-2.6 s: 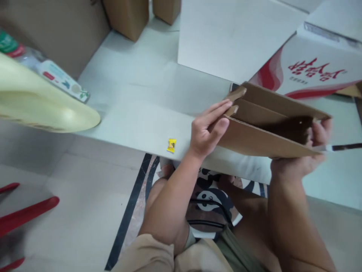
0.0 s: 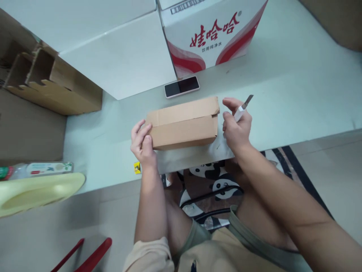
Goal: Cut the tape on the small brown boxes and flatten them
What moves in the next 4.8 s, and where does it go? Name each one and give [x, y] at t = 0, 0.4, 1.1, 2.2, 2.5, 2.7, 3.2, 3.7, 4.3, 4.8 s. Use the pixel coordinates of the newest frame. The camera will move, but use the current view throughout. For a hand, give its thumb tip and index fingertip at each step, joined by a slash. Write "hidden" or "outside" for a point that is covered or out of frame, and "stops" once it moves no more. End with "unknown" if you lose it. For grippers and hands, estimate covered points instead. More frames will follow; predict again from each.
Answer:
white utility knife: [240, 112] [231, 120] [227, 146] [240, 123] [233, 113] [244, 119] [272, 125] [246, 118] [286, 100] [332, 159]
small brown cardboard box: [182, 123] [171, 116] [173, 108] [183, 127] [187, 124] [187, 127] [208, 130] [213, 130] [211, 134] [214, 134]
left hand: [148, 136]/[150, 126] [127, 135]/[130, 127] [151, 128]/[163, 125] [179, 148]/[184, 133] [183, 144]/[186, 133] [178, 146]/[181, 133] [217, 145]/[212, 134] [213, 126]/[221, 119] [202, 111]/[206, 107] [203, 108]/[204, 114]
right hand: [225, 110]/[221, 105] [217, 111]/[209, 113] [219, 138]/[194, 122] [243, 112]/[236, 121] [225, 118]/[223, 115] [229, 117]/[217, 110] [257, 113]/[232, 107] [234, 105]/[228, 104] [247, 101]/[256, 91] outside/[284, 133]

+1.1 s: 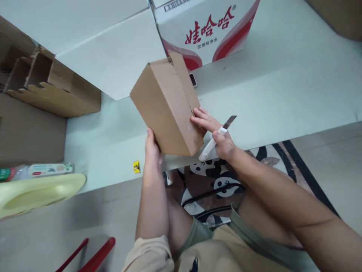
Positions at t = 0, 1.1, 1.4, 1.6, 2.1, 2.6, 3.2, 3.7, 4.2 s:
white utility knife: [217, 139] [234, 118] [227, 108] [237, 113] [266, 119] [243, 114] [281, 94] [324, 148] [306, 166]
small brown cardboard box: [168, 106] [178, 124] [182, 121] [183, 124] [204, 126] [210, 127] [208, 131] [211, 131] [211, 133]
left hand: [148, 126]/[161, 123] [175, 146]/[180, 130] [179, 142]/[182, 130] [174, 143]/[178, 131] [213, 142]/[209, 131] [209, 122]/[216, 116] [197, 108]/[202, 104] [199, 105]/[201, 111] [202, 104]/[201, 110]
right hand: [214, 134]/[189, 119] [238, 107]/[232, 117] [221, 114]/[219, 111] [225, 113]/[213, 107] [253, 108]/[228, 103] [231, 101]/[225, 100] [244, 96]/[252, 85] [357, 124]/[275, 124] [246, 136]/[243, 138]

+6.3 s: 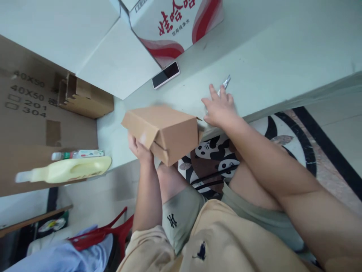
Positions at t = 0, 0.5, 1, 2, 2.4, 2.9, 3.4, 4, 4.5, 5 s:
white utility knife: [223, 87] [223, 90] [223, 90] [223, 90] [223, 90] [223, 90] [223, 90] [223, 90] [223, 90] [227, 94]
small brown cardboard box: hidden [163, 126] [162, 120] [163, 147] [161, 144] [167, 108] [163, 108] outside outside hidden
right hand: [208, 116]/[202, 106] [181, 143]/[175, 129] [180, 127]/[183, 123] [189, 117]/[200, 123] [192, 100]/[191, 106] [190, 94]/[192, 97] [183, 103]/[194, 105] outside [223, 96]/[228, 81] [223, 104]/[227, 87]

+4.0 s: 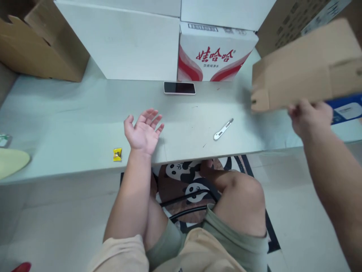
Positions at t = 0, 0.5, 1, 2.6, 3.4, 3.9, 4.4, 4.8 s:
white utility knife: [223, 129] [223, 129] [226, 130] hidden [142, 120] [229, 151] [226, 152] [227, 143]
small brown cardboard box: [305, 68] [248, 57] hidden hidden hidden hidden hidden hidden
small brown cardboard box: [51, 45] [51, 45] [51, 45] hidden [138, 92] [192, 116] [183, 128] [182, 128]
small brown cardboard box: [11, 12] [11, 12] [11, 12] [11, 12] [57, 102] [52, 103] stops
left hand: [129, 112]/[150, 111] [118, 114]/[140, 115] [69, 131]/[85, 134] [41, 143]/[42, 139] [65, 135]/[73, 128] [122, 123]/[130, 107] [136, 123]/[149, 122] [150, 126]/[138, 109]
right hand: [295, 102]/[305, 102] [229, 131]/[232, 122] [227, 137]/[229, 126] unknown

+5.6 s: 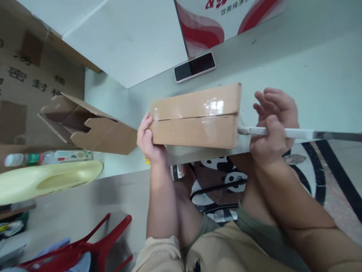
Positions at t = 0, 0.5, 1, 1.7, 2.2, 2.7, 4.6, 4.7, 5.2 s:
white utility knife: [256, 145] [247, 145] [276, 153] [275, 143] [284, 134] [252, 146] [256, 166] [244, 168] [234, 164]
small brown cardboard box: [195, 119] [178, 81] [212, 83] [213, 94] [214, 99] [195, 111] stops
left hand: [145, 131]/[151, 120] [158, 122]/[167, 118] [171, 122]/[181, 123] [188, 128]/[189, 120] [195, 134]/[189, 118] unknown

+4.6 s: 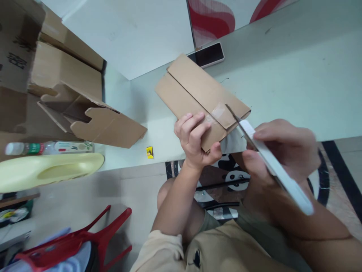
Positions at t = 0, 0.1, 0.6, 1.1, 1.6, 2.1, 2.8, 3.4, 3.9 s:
white utility knife: [271, 162] [258, 164] [245, 161] [246, 164] [245, 163] [298, 155] [242, 114] [247, 100] [247, 100]
small brown cardboard box: [201, 102] [201, 102] [202, 100] [204, 100] [204, 97] [202, 97] [187, 87] [186, 92] [197, 99]
left hand: [219, 145]/[212, 125] [219, 146]/[212, 126] [219, 147]/[212, 125] [220, 148]/[212, 125] [219, 145]/[211, 125] [220, 146]/[211, 126] [148, 134]/[155, 120] [160, 123]/[156, 127] [164, 129]/[164, 125]
right hand: [235, 152]/[239, 140] [230, 151]/[232, 148] [222, 147]/[220, 148] [221, 145]/[221, 149] [222, 144]/[221, 149] [257, 136]/[265, 127] [230, 120]/[235, 99] [241, 114]/[248, 93] [221, 129]/[225, 105]

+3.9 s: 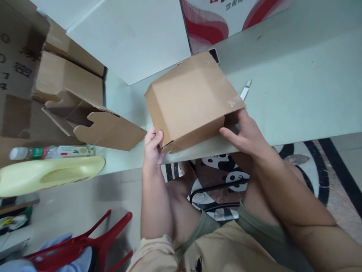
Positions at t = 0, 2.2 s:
small brown cardboard box: [193, 102] [236, 142]
right hand: [217, 130]/[220, 107] outside/[339, 176]

